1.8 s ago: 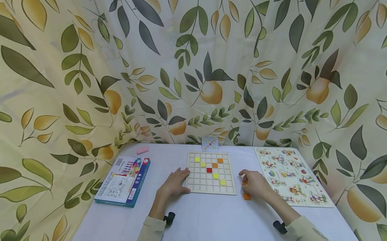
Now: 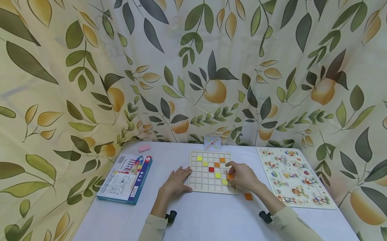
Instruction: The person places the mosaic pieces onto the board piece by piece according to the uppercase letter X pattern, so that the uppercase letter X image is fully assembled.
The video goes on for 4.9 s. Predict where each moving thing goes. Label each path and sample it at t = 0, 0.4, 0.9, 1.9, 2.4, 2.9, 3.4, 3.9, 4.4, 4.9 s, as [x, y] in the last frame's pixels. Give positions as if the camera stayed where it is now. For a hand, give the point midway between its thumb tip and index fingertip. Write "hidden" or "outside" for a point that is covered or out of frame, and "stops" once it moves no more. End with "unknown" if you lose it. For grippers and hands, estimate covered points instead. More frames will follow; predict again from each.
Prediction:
orange square mosaic tile: [230, 177] [218, 173] [208, 174] [205, 175] stops
orange square mosaic tile: [249, 197] [249, 197] [249, 197] [249, 197] [249, 197] [248, 196] [246, 195] [234, 184] [217, 180] [204, 179]
right hand: [234, 173] [223, 170] [213, 170] [216, 172] [236, 177] [252, 192] [253, 192] [242, 181] [224, 179] [211, 176]

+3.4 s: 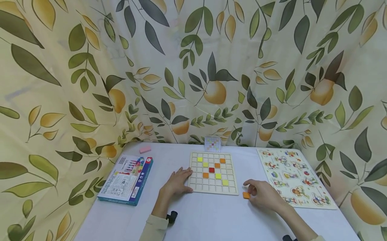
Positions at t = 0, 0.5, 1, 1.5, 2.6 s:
orange square mosaic tile: [246, 195] [234, 185] [217, 181] [204, 179] [199, 180]
right hand: [254, 192] [242, 182] [224, 179] [212, 177] [207, 178]

